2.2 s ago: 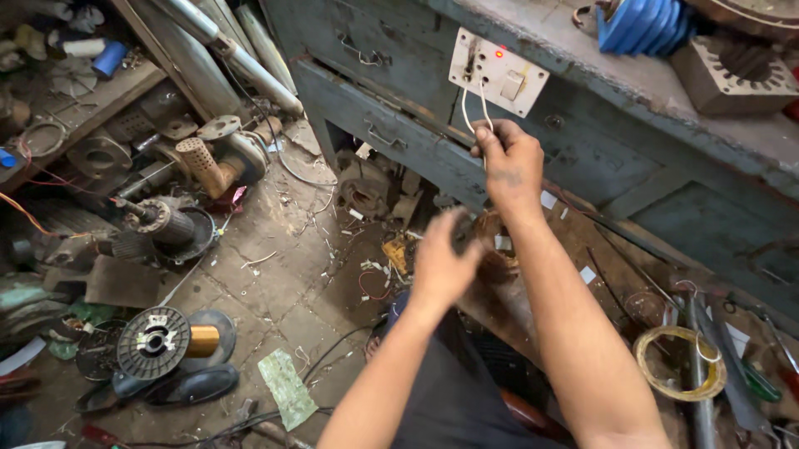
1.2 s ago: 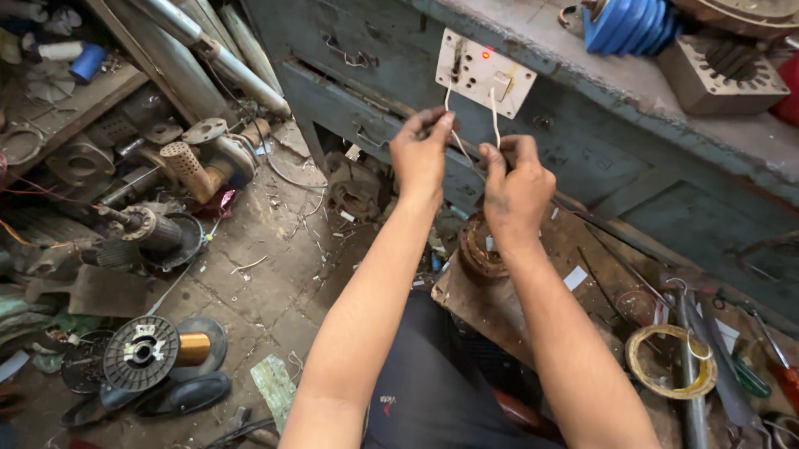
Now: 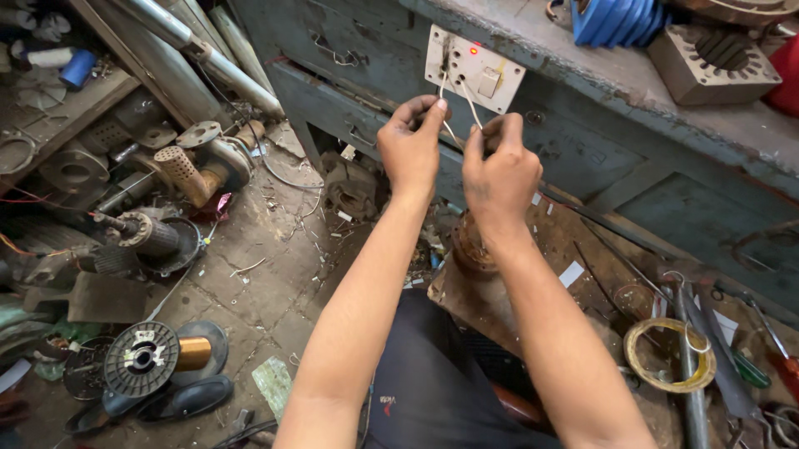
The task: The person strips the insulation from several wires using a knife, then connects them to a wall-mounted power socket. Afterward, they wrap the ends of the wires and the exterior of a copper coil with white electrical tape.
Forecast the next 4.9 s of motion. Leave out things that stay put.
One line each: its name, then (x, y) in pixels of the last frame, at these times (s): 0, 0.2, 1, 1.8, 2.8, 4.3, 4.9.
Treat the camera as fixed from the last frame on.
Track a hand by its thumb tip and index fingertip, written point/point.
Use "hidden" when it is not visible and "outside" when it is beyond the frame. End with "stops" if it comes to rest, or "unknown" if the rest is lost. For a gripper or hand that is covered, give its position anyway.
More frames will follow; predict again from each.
left hand: (440, 104)/(437, 100) (441, 104)/(438, 100) (443, 105)/(438, 100) (439, 104)/(436, 101) (435, 121)/(431, 114) (433, 108)/(427, 105) (440, 103)/(436, 100)
right hand: (475, 127)/(489, 131) (471, 124)/(485, 129) (468, 123)/(476, 122) (469, 117)/(477, 120) (468, 125)/(474, 145) (452, 115)/(461, 124) (460, 113)/(468, 116)

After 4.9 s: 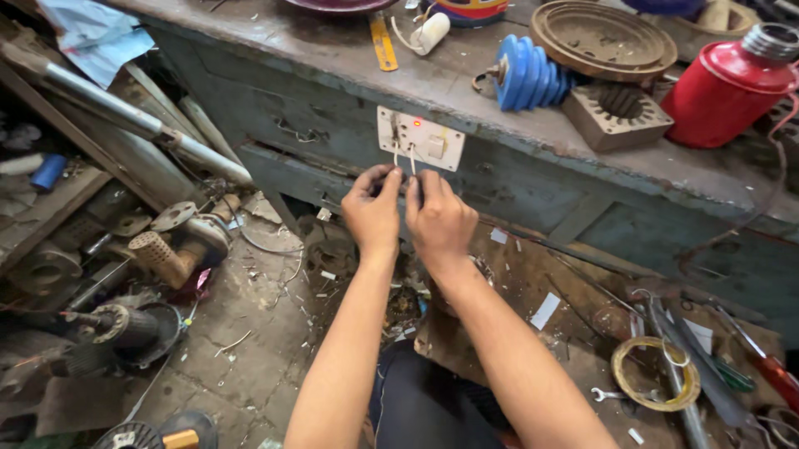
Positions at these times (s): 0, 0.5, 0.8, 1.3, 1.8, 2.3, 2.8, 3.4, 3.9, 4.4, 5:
copper coil stator with red and white lead wires: (472, 277) (472, 277) (472, 277) (472, 277) (472, 277) (472, 284) (472, 291) (543, 434) outside outside outside
left hand: (395, 170)/(392, 167) (394, 166)/(390, 164) (398, 166)/(393, 164) (400, 170)/(396, 168) (403, 166)/(400, 165) (420, 256)/(413, 243) (460, 277)/(441, 258) (544, 414)/(544, 392) outside/(625, 427) (538, 403)/(559, 421) outside
right hand: (413, 179)/(421, 181) (416, 178)/(423, 179) (420, 177)/(428, 179) (419, 180)/(429, 181) (420, 177)/(432, 180) (464, 237)/(468, 231) (549, 345)/(552, 305) outside outside outside outside

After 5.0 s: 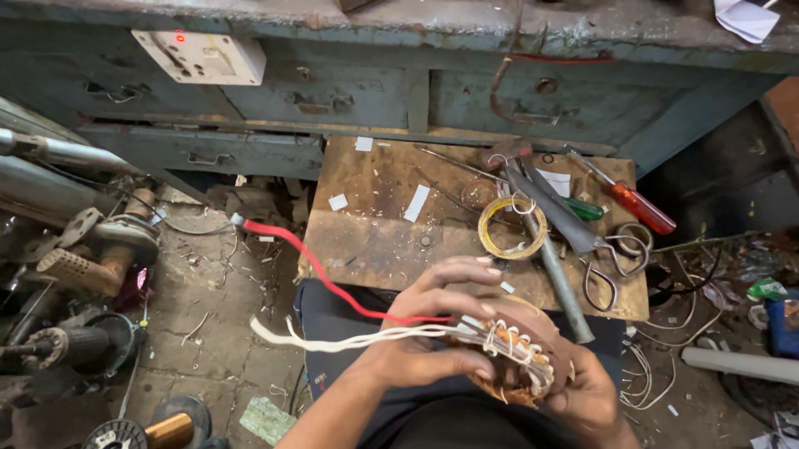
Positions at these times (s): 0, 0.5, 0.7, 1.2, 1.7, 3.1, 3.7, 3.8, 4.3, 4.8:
copper coil stator with red and white lead wires: (514, 353) (497, 355) (469, 325) (433, 269) stops
roll of white tape with yellow core: (512, 227) (512, 227) (512, 227) (512, 227) (512, 227) (554, 337) (526, 338) (524, 335) (520, 324) (518, 324)
left hand: (487, 375)/(485, 314) (477, 360)/(476, 327) (451, 313)/(447, 287) (401, 252)/(404, 237) (397, 249)/(401, 236) (531, 368)/(526, 333) (503, 368)/(493, 345) (504, 368)/(495, 346) (490, 344)/(482, 318) (477, 338)/(468, 328)
right hand: (555, 403)/(527, 372) (536, 409)/(517, 383) (504, 346)/(479, 329) (468, 256)/(457, 257) (486, 285)/(489, 258) (535, 379)/(558, 348) (505, 387)/(524, 353) (506, 386)/(523, 354) (499, 370)/(514, 339) (492, 363)/(495, 331)

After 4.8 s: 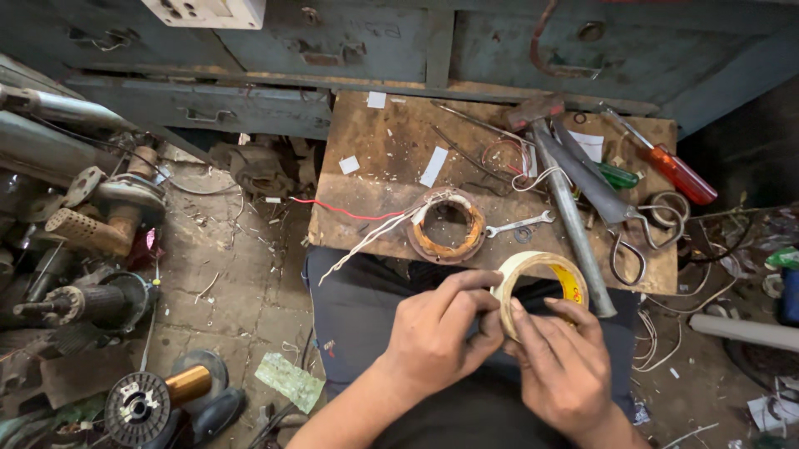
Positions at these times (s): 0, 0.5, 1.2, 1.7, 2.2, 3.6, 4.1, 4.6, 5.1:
copper coil stator with red and white lead wires: (446, 227) (446, 227) (446, 227) (446, 227) (449, 227) (448, 222) (450, 225) (442, 211) (440, 221)
roll of white tape with yellow core: (542, 296) (525, 285) (516, 283) (525, 246) (525, 236) (514, 191) (475, 159) (458, 144) (461, 153)
left hand: (494, 309)/(485, 299) (486, 301)/(483, 280) (436, 287)/(432, 284) (422, 262)/(416, 260) (417, 255)/(413, 256) (448, 263)/(440, 251) (454, 262)/(439, 254) (432, 244)/(428, 218) (427, 177)/(449, 156)
right hand: (508, 332)/(514, 301) (496, 327)/(507, 288) (514, 318)/(521, 302) (505, 274)/(522, 269) (501, 268)/(519, 259) (534, 231)/(523, 208) (508, 200)/(487, 177) (486, 188)/(505, 148) (460, 206)/(489, 183)

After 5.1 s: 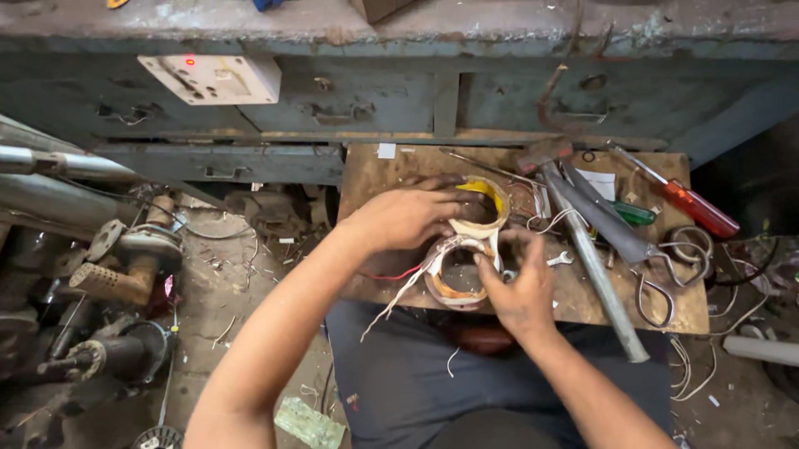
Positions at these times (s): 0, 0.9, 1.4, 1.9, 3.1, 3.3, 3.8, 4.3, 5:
roll of white tape with yellow core: (477, 206) (396, 244) (392, 243) (389, 245) (396, 286) (397, 296) (392, 301) (405, 311) (423, 327)
left hand: (445, 229)/(465, 209) (362, 269)/(365, 259) (356, 274)/(365, 257) (351, 269)/(369, 253) (370, 328)/(378, 309) (372, 339)/(381, 315) (375, 336)/(385, 313) (414, 336)/(423, 275) (387, 248)/(397, 220)
right hand: (479, 257)/(506, 233) (485, 252)/(498, 231) (414, 333)/(427, 299) (413, 296)/(403, 286) (461, 245)/(438, 229) (453, 241)/(440, 228) (423, 335)/(414, 316) (417, 341)/(408, 324) (431, 372)/(434, 351)

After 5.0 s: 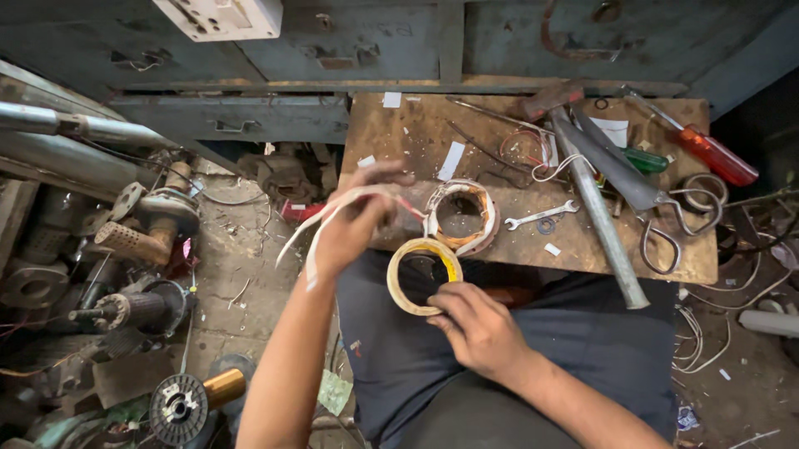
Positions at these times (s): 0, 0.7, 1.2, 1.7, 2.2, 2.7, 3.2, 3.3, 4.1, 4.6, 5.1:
roll of white tape with yellow core: (424, 276) (462, 304) (537, 227) (531, 221) (526, 194) (522, 141) (517, 149) stops
left hand: (388, 198)/(399, 170) (419, 233)/(442, 217) (417, 235)/(444, 221) (490, 258)/(474, 235) (483, 244)/(478, 235) (491, 241)/(476, 236) (475, 254)/(462, 244) (462, 274)/(445, 261) (482, 254)/(449, 173) (479, 245)/(464, 197) (482, 245)/(459, 174)
right hand: (433, 321)/(436, 301) (454, 348)/(465, 333) (529, 269)/(547, 252) (519, 265)/(519, 240) (500, 221)/(517, 224) (514, 180)/(522, 167) (501, 247)/(517, 212) (490, 239)/(506, 202) (466, 217)/(458, 192) (482, 215)/(478, 184) (475, 213)/(466, 183)

